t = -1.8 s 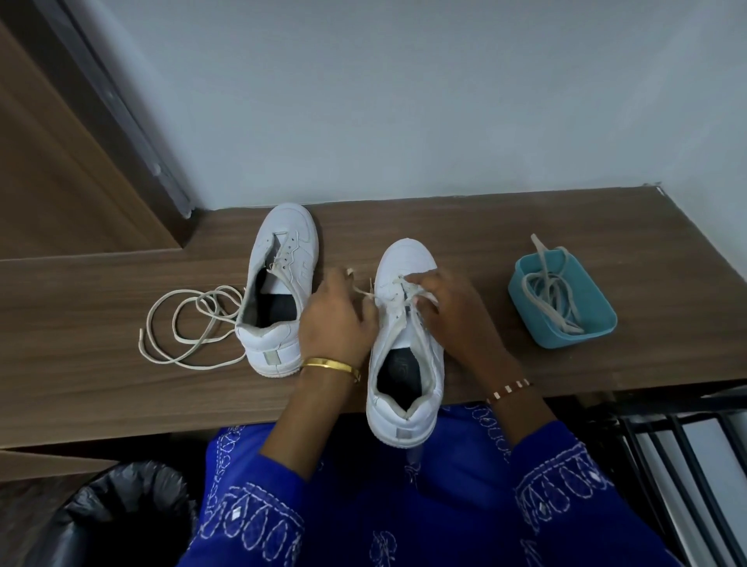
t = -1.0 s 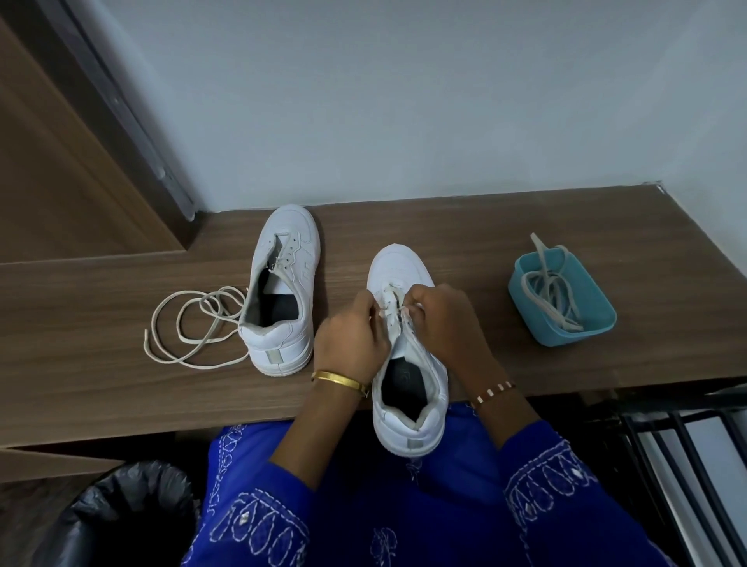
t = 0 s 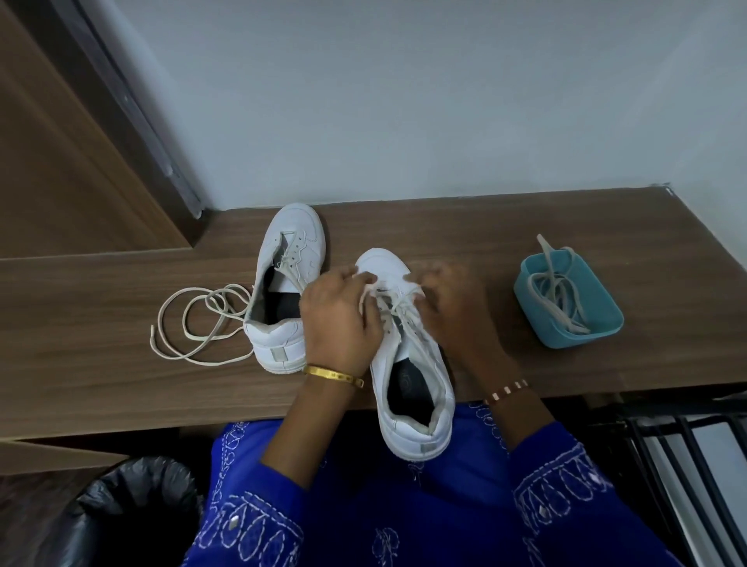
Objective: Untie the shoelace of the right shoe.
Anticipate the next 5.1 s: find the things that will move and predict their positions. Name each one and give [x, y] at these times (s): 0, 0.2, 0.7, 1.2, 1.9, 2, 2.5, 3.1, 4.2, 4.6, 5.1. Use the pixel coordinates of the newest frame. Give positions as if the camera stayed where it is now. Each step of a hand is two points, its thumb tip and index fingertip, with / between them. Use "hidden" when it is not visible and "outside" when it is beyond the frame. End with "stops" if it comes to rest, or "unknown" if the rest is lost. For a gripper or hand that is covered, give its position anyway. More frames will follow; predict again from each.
old off-white shoelace: [392, 299] [390, 305] [444, 290] [399, 306] [388, 308] [381, 308] [380, 301] [401, 303] [392, 292] [390, 291] [396, 288]
left hand: [367, 292]/[369, 286] [380, 317]/[380, 318] [374, 325]/[380, 327] [372, 319]/[378, 324] [345, 313]/[351, 316] [333, 308]/[339, 308] [353, 308]/[350, 302] [386, 343]/[378, 310] [392, 326]/[368, 290] [389, 335]/[374, 292] [387, 339]/[371, 289]
right hand: [416, 287]/[411, 285] [396, 303]/[397, 308] [482, 257]/[471, 262] [414, 274]/[409, 289] [402, 321]/[411, 327] [411, 319]/[417, 329] [409, 319]/[417, 340] [424, 318]/[423, 322] [394, 284]/[390, 279] [403, 278]/[397, 284] [396, 289]/[400, 285]

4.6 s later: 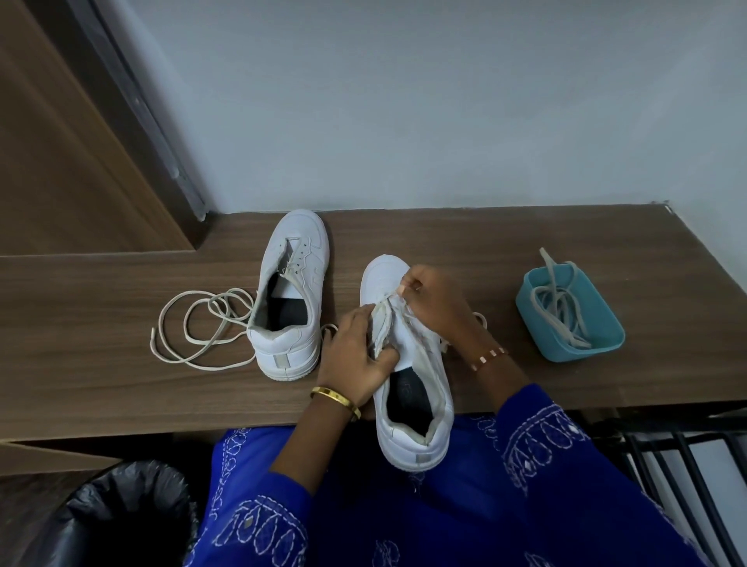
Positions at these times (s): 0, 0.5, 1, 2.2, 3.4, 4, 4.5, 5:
old off-white shoelace: [394, 300] [401, 298] [407, 301] [425, 284] [413, 289] [417, 279] [446, 274] [423, 281]
left hand: [394, 345]/[378, 302] [391, 349]/[375, 298] [409, 353]/[389, 302] [405, 357]/[373, 304] stops
right hand: [407, 288]/[401, 293] [400, 299]/[404, 294] [421, 268]/[423, 262] [414, 296]/[442, 274] [408, 290]/[420, 306] [418, 282]/[433, 306] [455, 236]/[463, 247] [412, 290]/[435, 302]

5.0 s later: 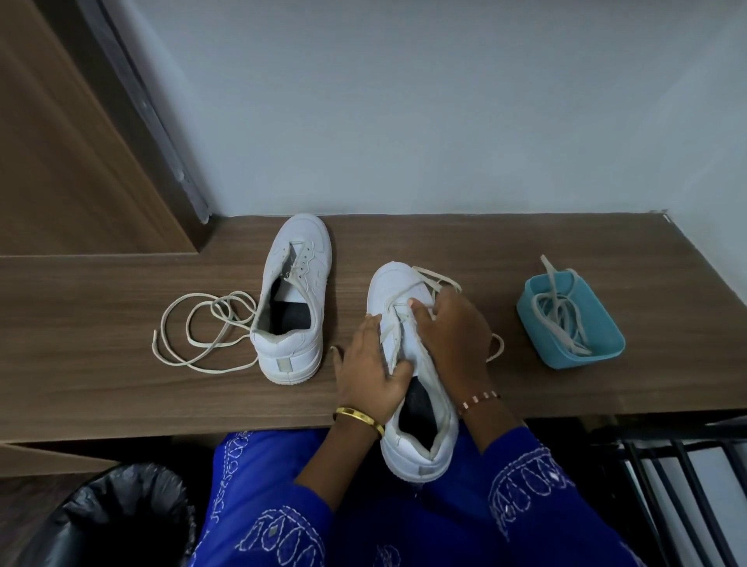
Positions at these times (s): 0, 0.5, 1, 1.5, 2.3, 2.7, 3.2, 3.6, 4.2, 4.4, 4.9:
old off-white shoelace: [426, 286] [448, 285] [442, 285] [431, 269] [432, 281] [440, 290] [433, 278] [430, 273] [447, 286] [440, 297] [433, 286]
left hand: [406, 363]/[379, 310] [407, 363]/[380, 310] [406, 361]/[379, 311] [399, 363]/[382, 311] [389, 363]/[381, 313] [392, 362]/[382, 311] [388, 364]/[381, 313] [396, 362]/[386, 310] stops
right hand: [415, 295]/[437, 307] [491, 207]/[482, 221] [417, 313]/[418, 321] [404, 289]/[397, 290] [423, 324]/[420, 323] [457, 288]/[459, 289] [405, 334]/[409, 329] [412, 299]/[412, 313] [440, 213]/[437, 219] [444, 268]/[437, 254] [417, 301]/[422, 310]

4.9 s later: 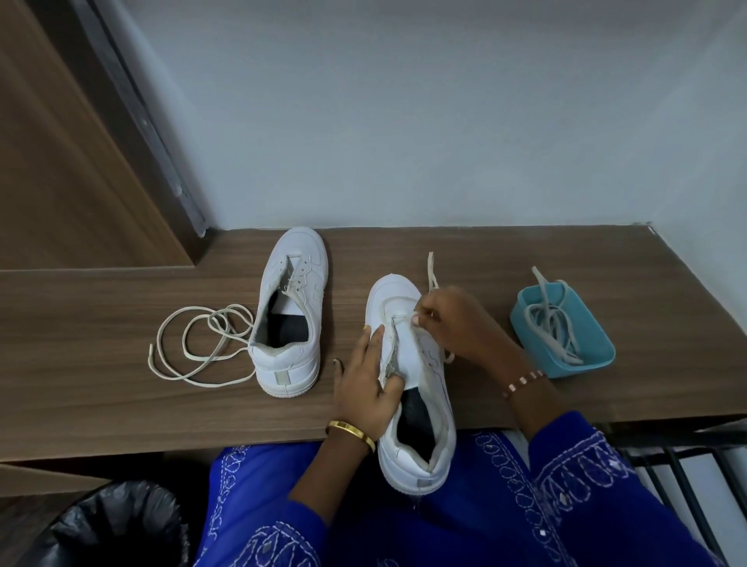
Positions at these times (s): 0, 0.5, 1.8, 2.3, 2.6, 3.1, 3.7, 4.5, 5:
old off-white shoelace: [428, 298] [441, 276] [447, 251] [428, 319] [427, 316] [429, 288] [439, 256] [452, 180] [448, 314]
right hand: [414, 313]/[419, 321] [474, 224]/[462, 235] [479, 197]/[487, 200] [421, 316]/[394, 284] [415, 307]/[423, 325] [424, 245]/[429, 256] [455, 179]/[465, 181] [488, 69]/[494, 69] [455, 297]/[462, 307]

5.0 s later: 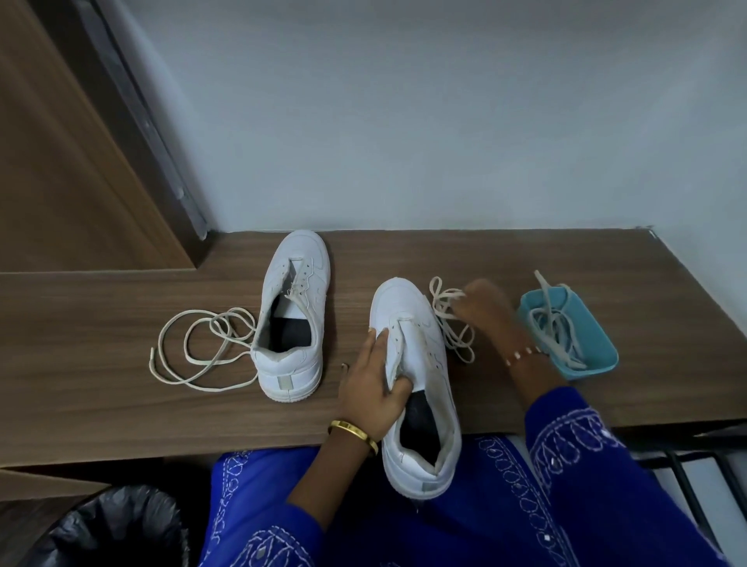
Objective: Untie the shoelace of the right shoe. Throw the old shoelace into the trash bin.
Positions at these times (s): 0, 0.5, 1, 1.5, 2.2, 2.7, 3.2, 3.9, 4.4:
white sneaker: [418, 386] [416, 385] [417, 387] [403, 370] [403, 370] [403, 370] [405, 386] [412, 336] [418, 332]
white sneaker: [292, 317] [292, 317] [292, 317] [292, 317] [292, 317] [292, 317] [291, 312] [323, 319] [351, 320]
old off-white shoelace: [451, 318] [445, 303] [447, 312] [394, 280] [205, 320] [226, 335] [219, 350] stops
left hand: [406, 376]/[385, 325] [416, 366]/[393, 324] [406, 350]/[396, 319] [405, 313]/[408, 313] [169, 329]/[176, 317] [207, 331]/[194, 326] [316, 348]/[314, 326] [354, 361]/[347, 352] [385, 365]/[380, 355]
right hand: [458, 301]/[465, 311] [437, 339]/[424, 316] [463, 321]/[455, 318] [399, 292]/[390, 273] [207, 321]/[210, 301] [240, 301]/[241, 305] [369, 386]/[396, 376] [395, 328]/[400, 326] [407, 336]/[406, 346]

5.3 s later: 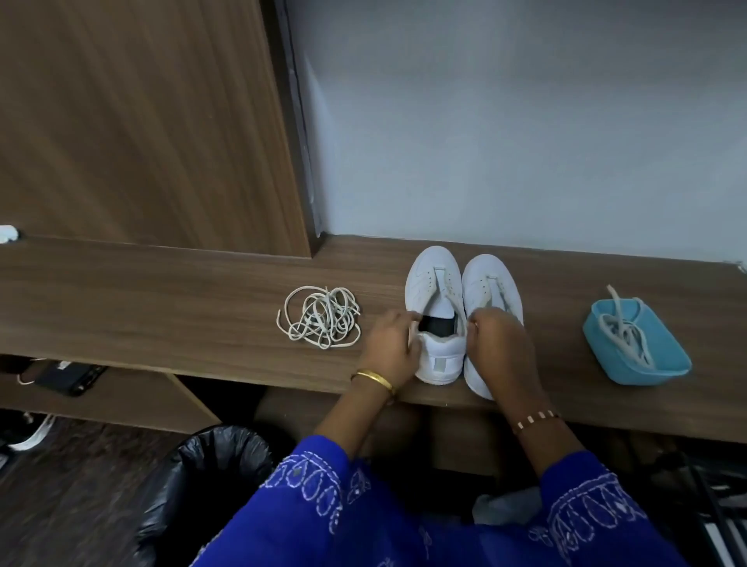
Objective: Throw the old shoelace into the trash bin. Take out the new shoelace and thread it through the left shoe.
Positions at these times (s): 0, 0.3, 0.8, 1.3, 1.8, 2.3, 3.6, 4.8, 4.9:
old off-white shoelace: [330, 316] [332, 310] [339, 309] [291, 317] [252, 355] [152, 417] [195, 497] hidden hidden
old off-white shoelace: [314, 318] [309, 312] [311, 311] [283, 316] [242, 354] [148, 423] [195, 499] hidden hidden
left hand: [413, 336]/[415, 317] [349, 325]/[333, 304] [330, 313]/[328, 304] [268, 302]/[282, 290] [214, 342]/[223, 334] [114, 414]/[135, 394] [155, 484]/[164, 490] [397, 305]/[394, 296] [421, 301]/[416, 292]
right hand: [480, 324]/[476, 331] [382, 305]/[377, 312] [359, 300]/[354, 307] [317, 340]/[323, 291] [302, 335]/[291, 339] [172, 409]/[161, 394] [186, 456]/[182, 451] [426, 284]/[429, 294] [447, 285]/[449, 283]

